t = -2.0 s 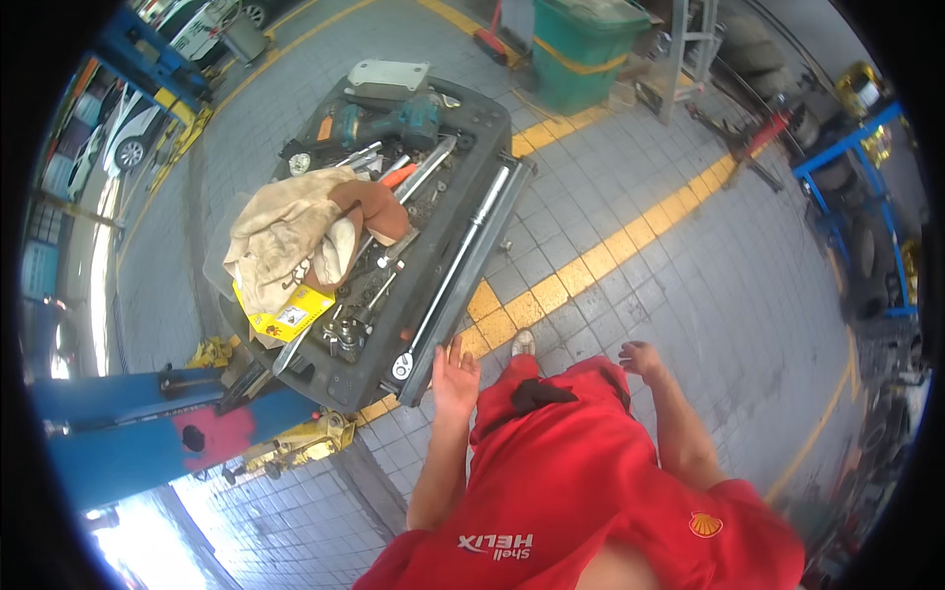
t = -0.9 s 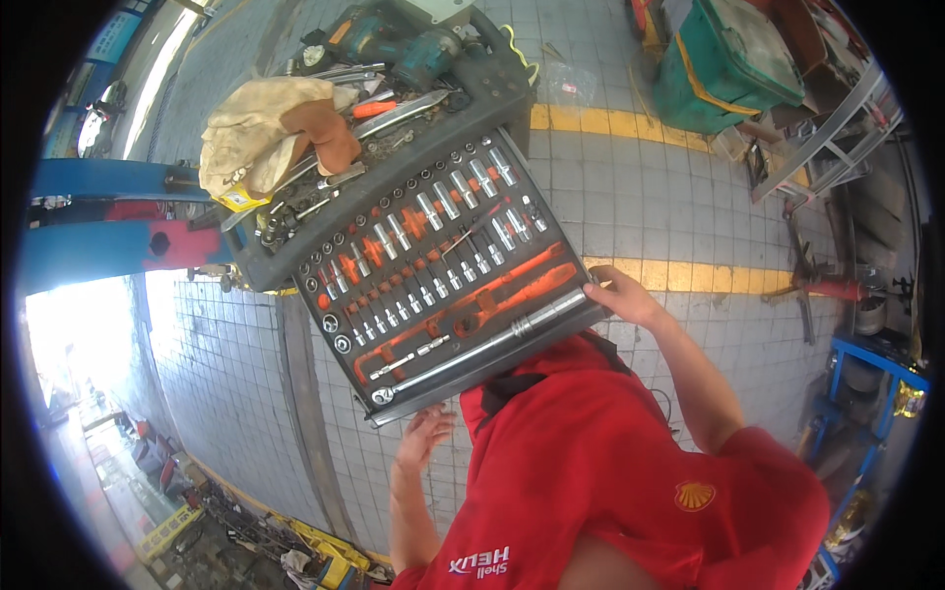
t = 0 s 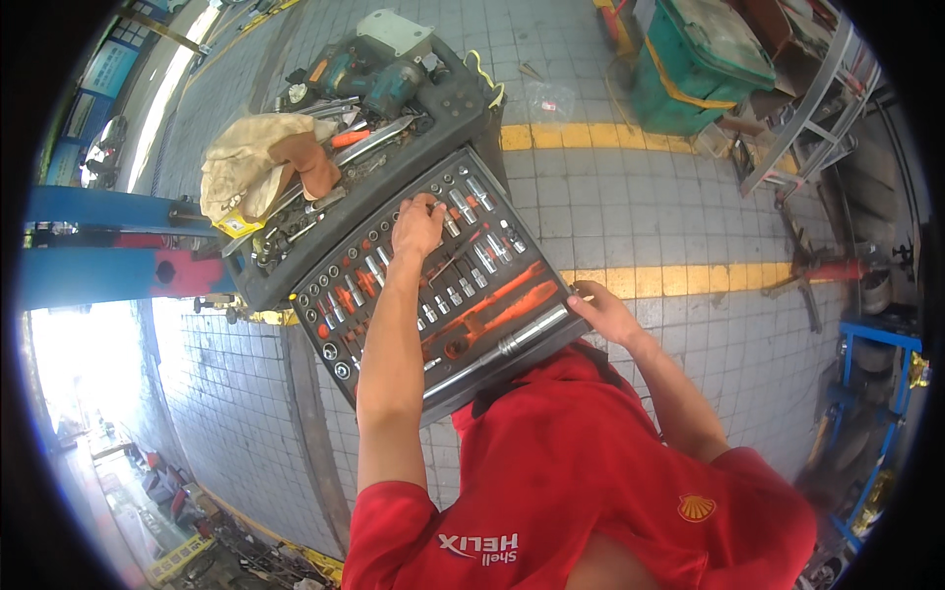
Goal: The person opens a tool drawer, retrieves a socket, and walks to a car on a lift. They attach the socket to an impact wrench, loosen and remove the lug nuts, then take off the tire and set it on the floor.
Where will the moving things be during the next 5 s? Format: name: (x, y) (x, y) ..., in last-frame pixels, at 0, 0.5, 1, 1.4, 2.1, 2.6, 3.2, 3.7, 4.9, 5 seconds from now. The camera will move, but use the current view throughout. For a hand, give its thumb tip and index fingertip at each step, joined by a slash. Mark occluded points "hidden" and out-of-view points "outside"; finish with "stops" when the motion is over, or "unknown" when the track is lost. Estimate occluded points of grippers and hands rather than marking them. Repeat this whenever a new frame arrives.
drawer with socket set and torque wrench: (436, 283) (435, 278) (405, 241) hidden hidden hidden hidden hidden hidden hidden
chrome deep socket: (447, 221) (389, 234) (353, 350) (404, 428) (509, 395) (509, 406) (506, 406) (510, 402) (501, 402) (499, 403)
deep drawer with bottle and blue tester: hidden hidden hidden hidden (445, 243) (450, 257) (472, 289) (469, 279) hidden hidden
left hand: (438, 206)/(428, 200) (403, 236)/(374, 220) (362, 348)/(373, 335) (402, 434)/(413, 430) (510, 401)/(518, 395) (508, 415)/(517, 408) (507, 416)/(515, 408) (511, 413)/(518, 405) (503, 410)/(511, 403) (501, 412)/(508, 405)
right hand: (571, 300)/(578, 285) (577, 274)/(585, 251) (524, 186)/(524, 196) (488, 229)/(492, 237) (461, 223)/(461, 223) (473, 254)/(475, 255) (513, 316)/(514, 318) (501, 299)/(508, 305) (489, 288)/(496, 291) (499, 302)/(506, 307)

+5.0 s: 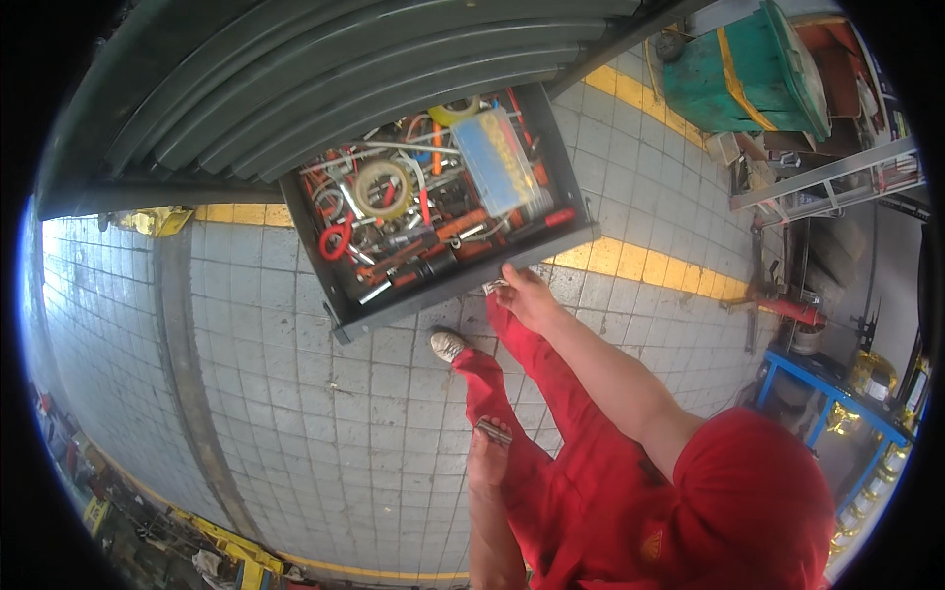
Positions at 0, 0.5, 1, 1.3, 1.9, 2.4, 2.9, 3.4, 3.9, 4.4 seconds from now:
chrome deep socket: (493, 431) (461, 455) (474, 485) (479, 505) (466, 513) (439, 515) (432, 533) (428, 521) (424, 506) (460, 535)
drawer with tape rolls and assorted tools: (439, 206) (439, 224) (421, 166) hidden hidden hidden hidden hidden hidden hidden
drawer with orange pliers tray: hidden hidden hidden hidden hidden hidden hidden (434, 129) (439, 200) (405, 110)
left hand: (476, 430)/(485, 418) (446, 457)/(454, 444) (454, 485)/(464, 471) (462, 504)/(473, 491) (448, 518)/(454, 500) (420, 516)/(426, 499) (410, 522)/(424, 516) (415, 485)/(430, 483) (404, 505)/(411, 489) (437, 538)/(444, 525)
right hand: (506, 265)/(510, 274) (510, 295)/(505, 306) (468, 151)/(461, 166) (455, 113)/(453, 110) (491, 249)/(493, 250) (484, 263)/(485, 272) (459, 98)/(433, 94) (443, 146)/(448, 148) (495, 266)/(494, 285) (436, 104)/(430, 112)

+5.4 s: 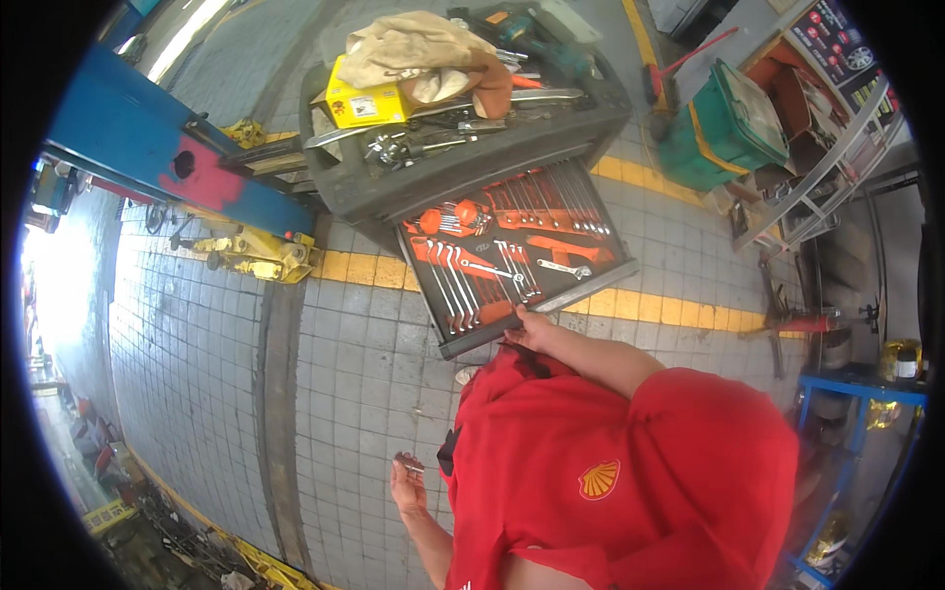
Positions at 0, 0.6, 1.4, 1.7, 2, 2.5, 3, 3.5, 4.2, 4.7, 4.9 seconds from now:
chrome deep socket: (411, 462) (423, 482) (256, 455) (220, 443) (193, 432) (148, 382) (117, 338) (98, 303) (110, 267) (121, 257) (119, 258)
left hand: (397, 461)/(404, 452) (415, 474)/(426, 476) (287, 463)/(297, 458) (250, 434)/(259, 438) (192, 423)/(197, 428) (148, 371)/(151, 377) (128, 346)/(129, 352) (98, 297)/(100, 300) (110, 262)/(112, 264) (121, 251)/(122, 253) (120, 253)/(121, 254)
right hand: (517, 302)/(511, 313) (441, 288)/(450, 293) (195, 360)/(202, 355) (185, 368)/(192, 364) (203, 281)/(209, 283) (135, 280)/(141, 277) (131, 261)/(135, 258) (123, 231)/(126, 229) (123, 230)/(127, 225) (150, 211)/(152, 209) (154, 212)/(154, 211)

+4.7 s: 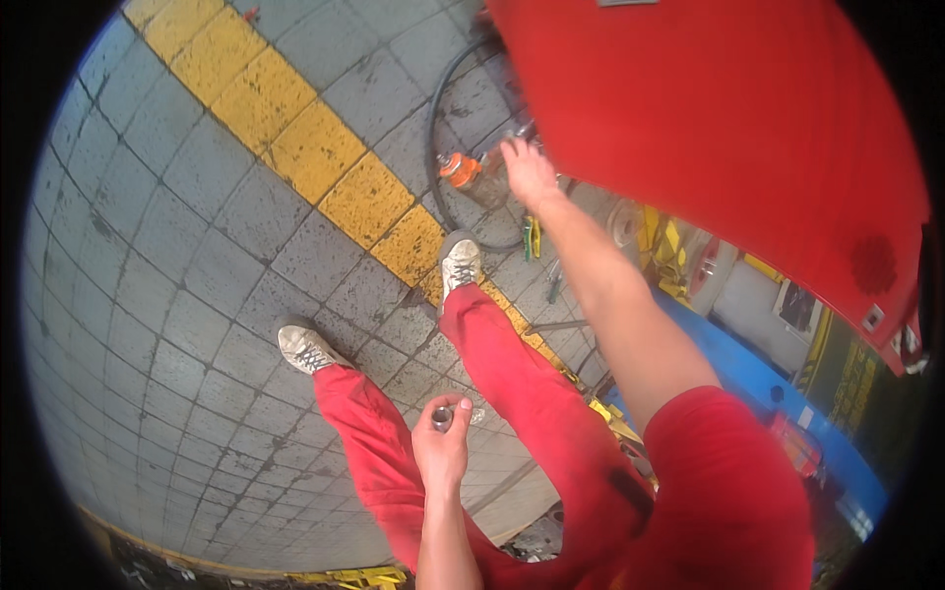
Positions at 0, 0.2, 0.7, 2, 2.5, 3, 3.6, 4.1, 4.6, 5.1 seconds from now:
chrome deep socket: (442, 417) (431, 427) (437, 412) (439, 413) (406, 410) (410, 421) (354, 481) (202, 586) hidden hidden
orange and grey impact wrench: (478, 177) (477, 180) (389, 227) (332, 321) (332, 316) (346, 289) (399, 304) (558, 375) hidden hidden
black air hose: (434, 111) (434, 111) (447, 69) (407, 112) (450, 117) (403, 76) (403, 76) (403, 76) hidden hidden
left hand: (465, 402)/(460, 405) (453, 407)/(451, 408) (459, 394)/(458, 398) (460, 392)/(460, 391) (422, 385)/(426, 383) (427, 399)/(430, 398) (364, 466)/(369, 457) (204, 575)/(210, 575) unknown
right hand: (514, 166)/(507, 150) (497, 161)/(494, 150) (430, 221)/(425, 207) (382, 323)/(395, 302) (391, 313)/(405, 299) (368, 256)/(349, 242) (415, 336)/(412, 317) (565, 436)/(575, 415) outside unknown

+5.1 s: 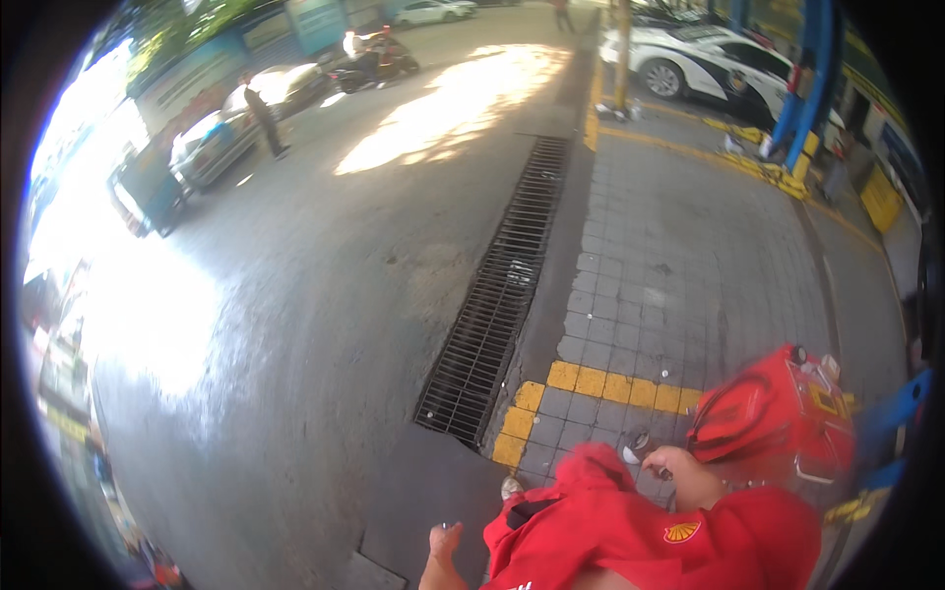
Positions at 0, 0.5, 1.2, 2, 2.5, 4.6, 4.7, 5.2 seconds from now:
chrome deep socket: (443, 527) (445, 374) hidden hidden hidden (531, 37) (535, 31) (546, 30)
orange and grey impact wrench: (650, 454) (645, 367) (645, 221) (634, 123) (619, 100) (570, 45) (570, 44) (578, 39)
left hand: (458, 524)/(453, 536) (460, 372)/(452, 384) (529, 200)/(521, 206) (551, 142)/(544, 147) (553, 82)/(549, 84) (534, 38)/(533, 39) (537, 32)/(535, 33) (544, 40)/(544, 42)
right hand: (640, 468)/(649, 471) (642, 384)/(648, 390) (639, 229)/(644, 233) (629, 126)/(632, 128) (616, 102)/(618, 103) (566, 45)/(568, 47) (567, 43)/(568, 45) (577, 42)/(578, 44)

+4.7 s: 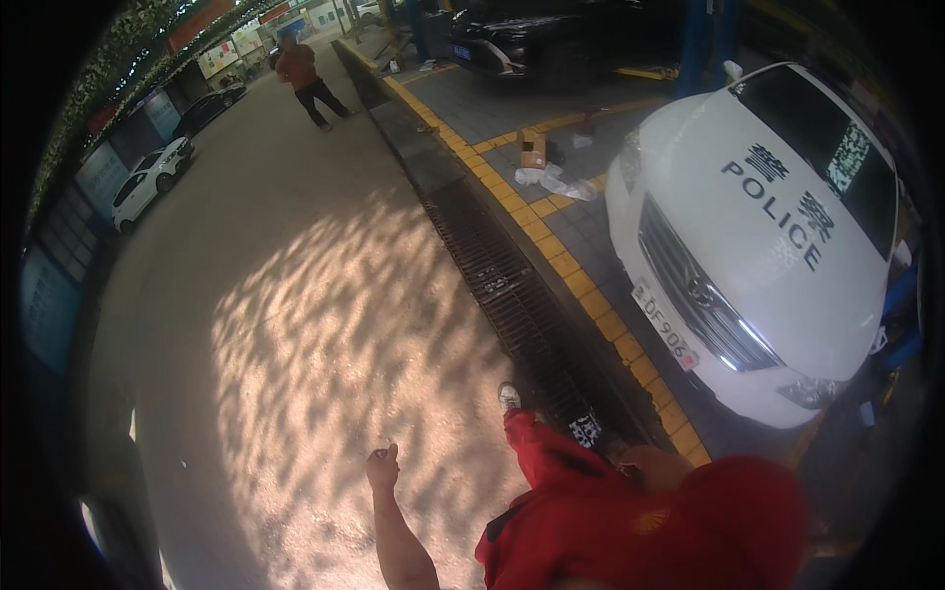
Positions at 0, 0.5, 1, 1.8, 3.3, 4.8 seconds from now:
chrome deep socket: (381, 453) (365, 301) (364, 213) hidden (400, 43) (452, 14)
orange and grey impact wrench: (617, 451) (546, 298) (492, 197) (438, 82) (407, 37) (452, 14)
left hand: (397, 451)/(397, 463) (421, 408)/(418, 400) (373, 210)/(370, 219) (388, 157)/(388, 159) (400, 42)/(401, 42) (454, 14)/(453, 13)
right hand: (612, 464)/(614, 462) (530, 301)/(538, 306) (482, 203)/(488, 206) (436, 85)/(438, 87) (411, 30)/(409, 32) (448, 13)/(450, 14)

